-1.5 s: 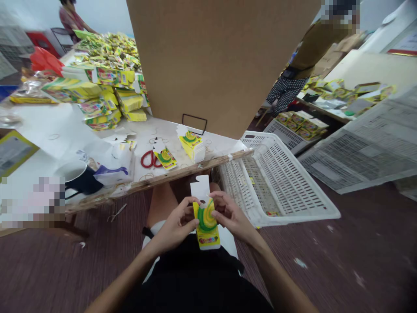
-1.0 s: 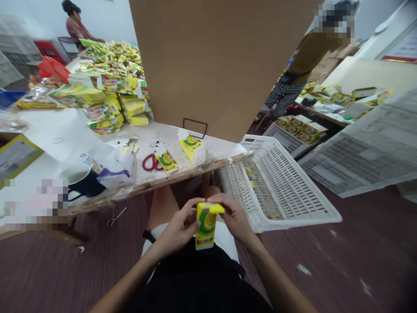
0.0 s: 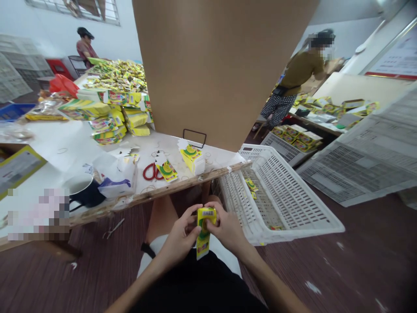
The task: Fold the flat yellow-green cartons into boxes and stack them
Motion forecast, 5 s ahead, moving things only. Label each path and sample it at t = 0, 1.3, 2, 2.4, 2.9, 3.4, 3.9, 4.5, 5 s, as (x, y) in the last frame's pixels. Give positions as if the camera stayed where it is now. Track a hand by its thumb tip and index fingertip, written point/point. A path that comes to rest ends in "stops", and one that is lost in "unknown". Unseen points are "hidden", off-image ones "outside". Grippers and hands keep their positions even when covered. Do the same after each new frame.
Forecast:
yellow-green carton: (167, 170) (189, 191) (205, 228) (201, 247) (200, 245) (209, 219) (211, 222) (212, 247) (208, 237)
left hand: (204, 228)/(203, 208) (182, 193)/(184, 188) (205, 222)/(207, 222) (205, 232)/(212, 235) (207, 223)/(213, 230) (204, 221)/(201, 212) (204, 228)/(199, 201) (210, 238)/(205, 218) (206, 231)/(209, 212)
right hand: (210, 222)/(205, 209) (217, 208)/(214, 193) (211, 220)/(212, 211) (209, 224)/(211, 225) (210, 222)/(211, 222) (208, 217)/(206, 215) (218, 220)/(219, 200) (217, 217)/(213, 221) (212, 223)/(210, 212)

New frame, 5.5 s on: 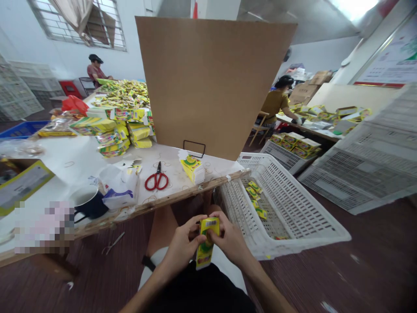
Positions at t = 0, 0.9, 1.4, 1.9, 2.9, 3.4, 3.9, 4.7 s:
yellow-green carton: (191, 162) (191, 162) (191, 162) (191, 162) (190, 213) (196, 221) (203, 228) (207, 240)
white plastic basket: (279, 205) hidden hidden (270, 194) stops
left hand: (207, 238)/(207, 218) (204, 228)/(201, 218) (221, 238)/(218, 230) (210, 234)/(209, 227) (184, 210)/(192, 201) (195, 217)/(199, 213) (202, 228)/(199, 208) (208, 235)/(203, 226)

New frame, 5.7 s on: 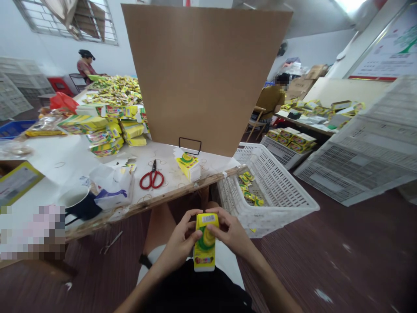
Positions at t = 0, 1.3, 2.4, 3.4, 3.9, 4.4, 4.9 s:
yellow-green carton: (206, 241) (274, 172) hidden hidden hidden hidden hidden
yellow-green carton: (187, 160) (187, 160) (179, 206) (189, 215) (199, 229) (197, 230) (199, 233)
left hand: (204, 229)/(202, 214) (200, 221)/(203, 218) (173, 206)/(178, 195) (188, 220)/(182, 198) (197, 229)/(187, 201) (197, 228)/(196, 207) (198, 227)/(196, 206)
right hand: (207, 227)/(206, 214) (199, 158)/(203, 157) (190, 207)/(190, 208) unknown

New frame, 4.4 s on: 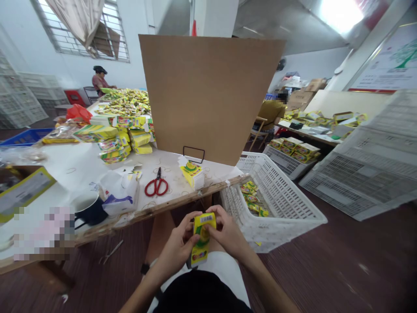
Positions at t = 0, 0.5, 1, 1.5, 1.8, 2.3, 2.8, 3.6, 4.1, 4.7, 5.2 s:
yellow-green carton: (202, 237) (204, 240) (273, 189) hidden hidden hidden hidden hidden hidden hidden hidden
yellow-green carton: (191, 169) (191, 169) (191, 169) (188, 163) (179, 215) (183, 219) (190, 228) (195, 235) (193, 232) (272, 178) hidden
left hand: (201, 235)/(201, 215) (203, 234)/(201, 214) (200, 223)/(196, 207) (180, 212)/(181, 204) (176, 213)/(182, 202) (183, 212)/(185, 208) (192, 229)/(188, 216) (196, 232)/(195, 213) (196, 230)/(194, 210) (195, 223)/(190, 206) (186, 222)/(187, 211)
right hand: (206, 226)/(205, 214) (209, 218)/(204, 214) (227, 178)/(230, 173) (196, 164)/(197, 167) (189, 211)/(189, 210) (189, 221)/(193, 226) unknown

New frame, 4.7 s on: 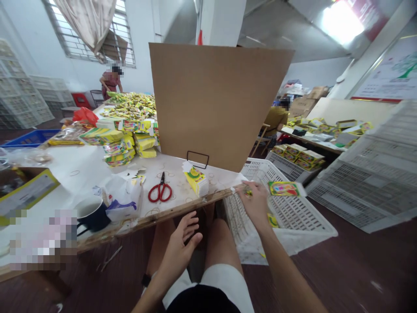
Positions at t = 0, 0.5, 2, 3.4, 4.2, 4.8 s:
yellow-green carton: (194, 175) (193, 173) (202, 241) (205, 247) hidden hidden
yellow-green carton: hidden hidden (194, 176) (194, 176) (194, 176) (185, 216)
left hand: (202, 233)/(197, 214) (194, 232)/(193, 219) (201, 241)/(196, 218) (204, 240)/(201, 219) (200, 234)/(194, 214) (181, 221)/(183, 209)
right hand: (236, 188)/(239, 182) (200, 171)/(203, 169) unknown

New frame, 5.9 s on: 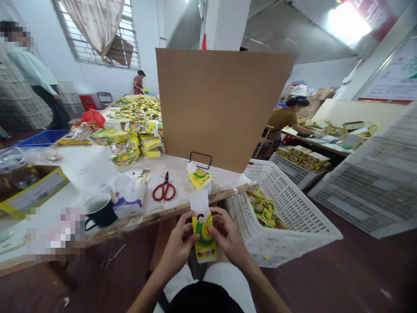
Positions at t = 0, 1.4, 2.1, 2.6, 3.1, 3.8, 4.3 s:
yellow-green carton: (203, 232) (206, 243) (206, 245) (279, 196) hidden hidden hidden
yellow-green carton: (199, 176) (199, 176) (199, 176) (199, 176) (199, 177) (193, 207) (190, 230)
left hand: (202, 234)/(198, 217) (206, 239)/(202, 218) (205, 240)/(202, 218) (198, 226)/(190, 209) (189, 225)/(186, 210) (182, 216)/(186, 206) (190, 221)/(193, 216)

